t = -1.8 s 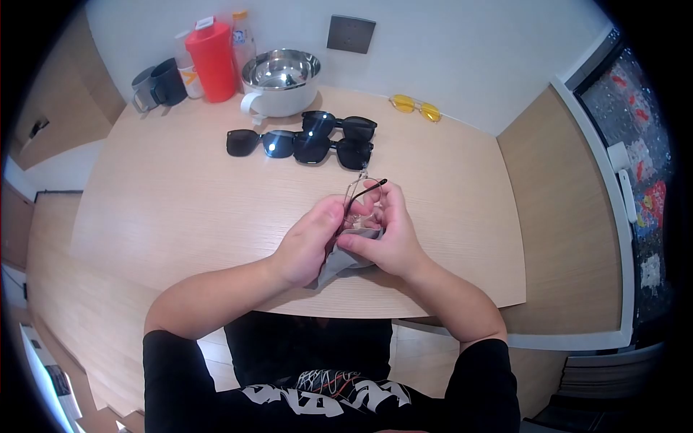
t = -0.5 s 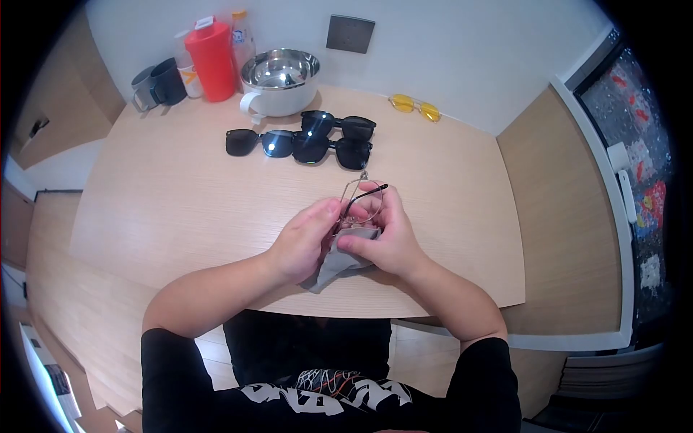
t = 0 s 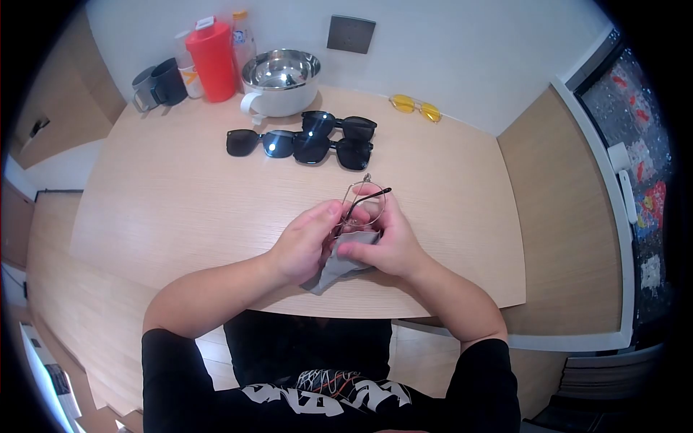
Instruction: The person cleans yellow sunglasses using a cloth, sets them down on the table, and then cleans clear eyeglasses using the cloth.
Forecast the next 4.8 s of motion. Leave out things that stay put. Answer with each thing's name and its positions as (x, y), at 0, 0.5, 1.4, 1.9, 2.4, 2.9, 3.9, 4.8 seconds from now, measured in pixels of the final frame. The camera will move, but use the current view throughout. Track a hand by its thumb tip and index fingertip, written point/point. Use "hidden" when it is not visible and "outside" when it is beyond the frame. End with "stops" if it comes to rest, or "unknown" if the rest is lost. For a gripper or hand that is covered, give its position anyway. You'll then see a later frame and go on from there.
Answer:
clear wire-frame eyeglasses: (350, 221) (349, 221) (345, 217) (349, 221) (348, 222) (348, 221) (343, 214) (339, 209)
left hand: (334, 203)/(361, 211) (334, 201)/(361, 214) (332, 200)/(359, 210) (337, 201)/(364, 212) (336, 205)/(361, 216) (333, 202)/(361, 213) (332, 199)/(357, 203) (316, 184)/(350, 197)
right hand: (339, 256)/(353, 196) (343, 250)/(359, 190) (335, 268)/(345, 198) (342, 253)/(364, 188) (335, 274)/(345, 198) (334, 266)/(341, 201) (332, 250)/(356, 193) (338, 251)/(354, 191)

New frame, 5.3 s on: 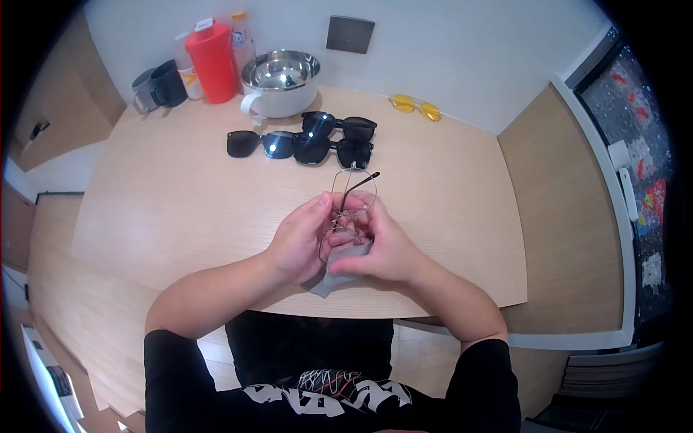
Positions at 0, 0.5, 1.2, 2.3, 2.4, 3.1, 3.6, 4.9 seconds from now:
clear wire-frame eyeglasses: (343, 215) (350, 223) (347, 217) (341, 217) (340, 214) (353, 229) (354, 234) (359, 239)
gray cleaning cloth: (339, 268) (339, 275) (338, 278) (335, 275) (340, 268) (367, 242) (359, 253) (378, 242)
left hand: (321, 191)/(355, 204) (337, 203)/(366, 211) (335, 199)/(362, 208) (320, 192)/(351, 205) (321, 188)/(352, 202) (342, 212)/(364, 223) (346, 216)/(368, 224) (351, 222)/(372, 229)
right hand: (336, 259)/(346, 199) (333, 253)/(353, 191) (331, 270)/(354, 192) (333, 254)/(342, 204) (339, 247)/(351, 201) (373, 211)/(395, 223) (355, 224)/(386, 184) (381, 202)/(409, 170)

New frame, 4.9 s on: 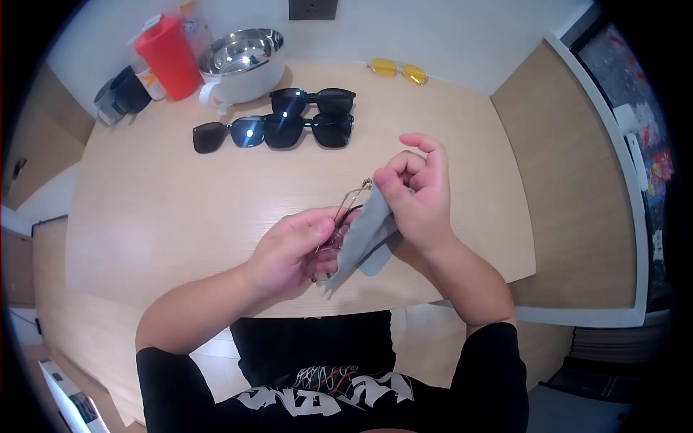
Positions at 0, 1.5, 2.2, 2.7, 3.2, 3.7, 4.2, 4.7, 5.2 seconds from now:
clear wire-frame eyeglasses: (344, 232) (340, 232) (341, 232) (329, 217) (319, 213) (316, 206) (309, 202) (313, 203) (309, 208)
gray cleaning cloth: (367, 233) (355, 251) (354, 251) (364, 237) (359, 254) (356, 251) (357, 253) (356, 247) (354, 244)
left hand: (331, 214)/(359, 217) (331, 219)/(358, 220) (340, 234)/(365, 217) (326, 238)/(342, 199) (309, 220)/(326, 204) (298, 197)/(310, 185) (280, 177)/(291, 163) (272, 169)/(280, 163) (252, 166)/(264, 152)
right hand: (366, 185)/(397, 142) (344, 215)/(363, 168) (346, 218)/(370, 162) (367, 204)/(392, 161) (356, 223)/(357, 210) (354, 206)/(353, 202) (355, 199)/(347, 194) (362, 191)/(351, 190) (366, 183)/(355, 184)

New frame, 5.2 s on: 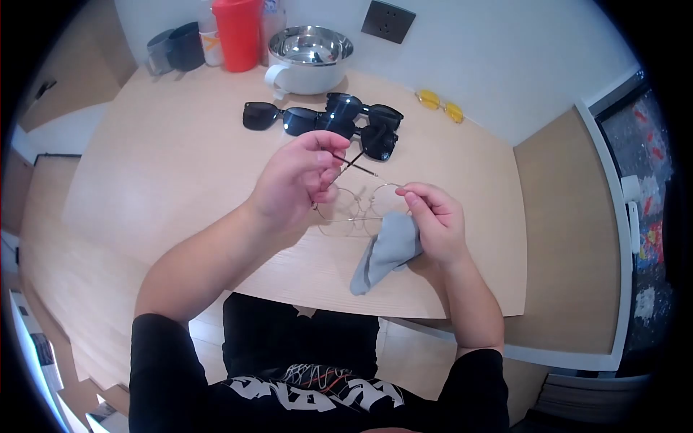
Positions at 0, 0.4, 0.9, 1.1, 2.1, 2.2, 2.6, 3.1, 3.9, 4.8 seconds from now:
clear wire-frame eyeglasses: (363, 206) (365, 201) (357, 205) (353, 206) (327, 207) (326, 210) (325, 226) (317, 242) (315, 248) (360, 206)
gray cleaning cloth: (389, 247) (389, 245) (382, 264) (379, 268) (377, 280) (375, 277) (394, 248) (392, 239) (339, 258) (374, 218)
left hand: (329, 154)/(340, 145) (342, 162)/(339, 150) (323, 139)/(321, 134) (311, 128)/(307, 124) (293, 131)/(293, 122) (293, 135)/(295, 124) (312, 149)/(310, 142) (329, 153)/(331, 150) (350, 177)/(351, 175) (372, 226)/(357, 181)
right hand: (411, 197)/(401, 195) (413, 197)/(405, 191) (400, 233)/(401, 221) (393, 246)/(396, 233) (398, 275)/(373, 248) (401, 269)/(382, 244) (421, 226)/(419, 220) (417, 210)/(418, 198) (351, 235)/(349, 224) (396, 196)/(395, 188)

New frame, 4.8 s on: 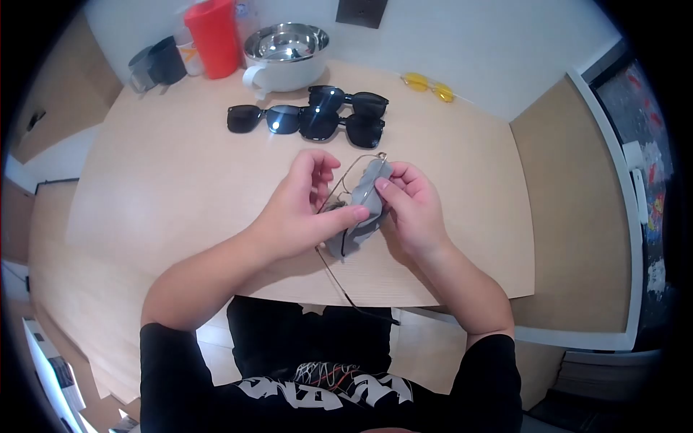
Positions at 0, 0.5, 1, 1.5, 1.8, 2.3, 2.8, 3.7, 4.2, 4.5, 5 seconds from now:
clear wire-frame eyeglasses: (344, 195) (367, 180) (359, 190) (357, 208) (358, 212) (360, 213) (362, 215) (356, 226) (356, 222) (357, 226) (362, 232)
gray cleaning cloth: (361, 206) (380, 188) (377, 197) (371, 201) (372, 204) (377, 210) (379, 218) (397, 237) (382, 234) stops
left hand: (357, 215)/(338, 169) (355, 198)/(335, 182) (344, 193)/(342, 188) (349, 207)/(347, 205) (351, 211)/(348, 210) (353, 214)/(349, 214) (356, 215)/(351, 216) (345, 214)/(342, 223) (349, 212)/(345, 221) (353, 221)/(350, 225) (357, 226)/(356, 229)
right hand: (382, 181)/(379, 173) (406, 170)/(404, 161) (400, 175)/(400, 165) (383, 182)/(384, 177) (378, 183)/(375, 180) (380, 183)/(372, 188) (378, 184)/(372, 193) (389, 199)/(402, 196) (374, 202)/(385, 184) (363, 208)/(372, 205) (363, 214)/(376, 207)

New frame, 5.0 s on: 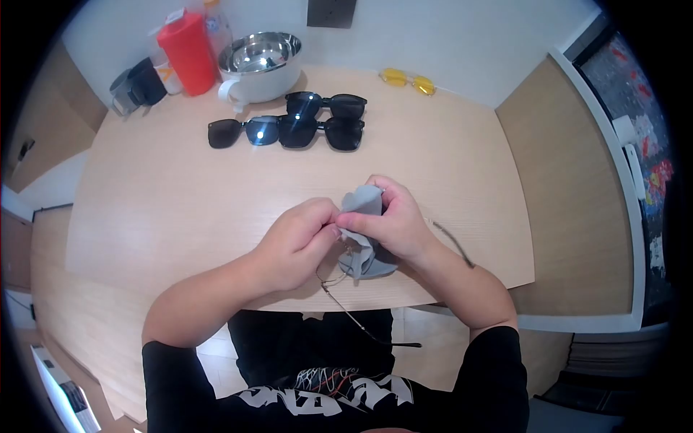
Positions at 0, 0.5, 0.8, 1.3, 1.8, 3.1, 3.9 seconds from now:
clear wire-frame eyeglasses: (342, 236) (342, 230) (340, 233) (338, 233) (339, 230) (333, 225) (335, 225)
gray cleaning cloth: (364, 238) (359, 245) (356, 249) (355, 249) (356, 249) (354, 243) (350, 244)
left hand: (337, 231)/(336, 233) (329, 223)/(329, 227) (329, 227)/(327, 229) (329, 227)/(327, 231) (326, 221)/(324, 229) (322, 221)/(320, 223) (324, 217)/(322, 219)
right hand: (341, 218)/(355, 210) (351, 212)/(361, 210) (340, 221)/(348, 218) (347, 215)/(354, 217) (346, 217)/(352, 216) (351, 217)/(362, 205) (354, 205)/(357, 204)

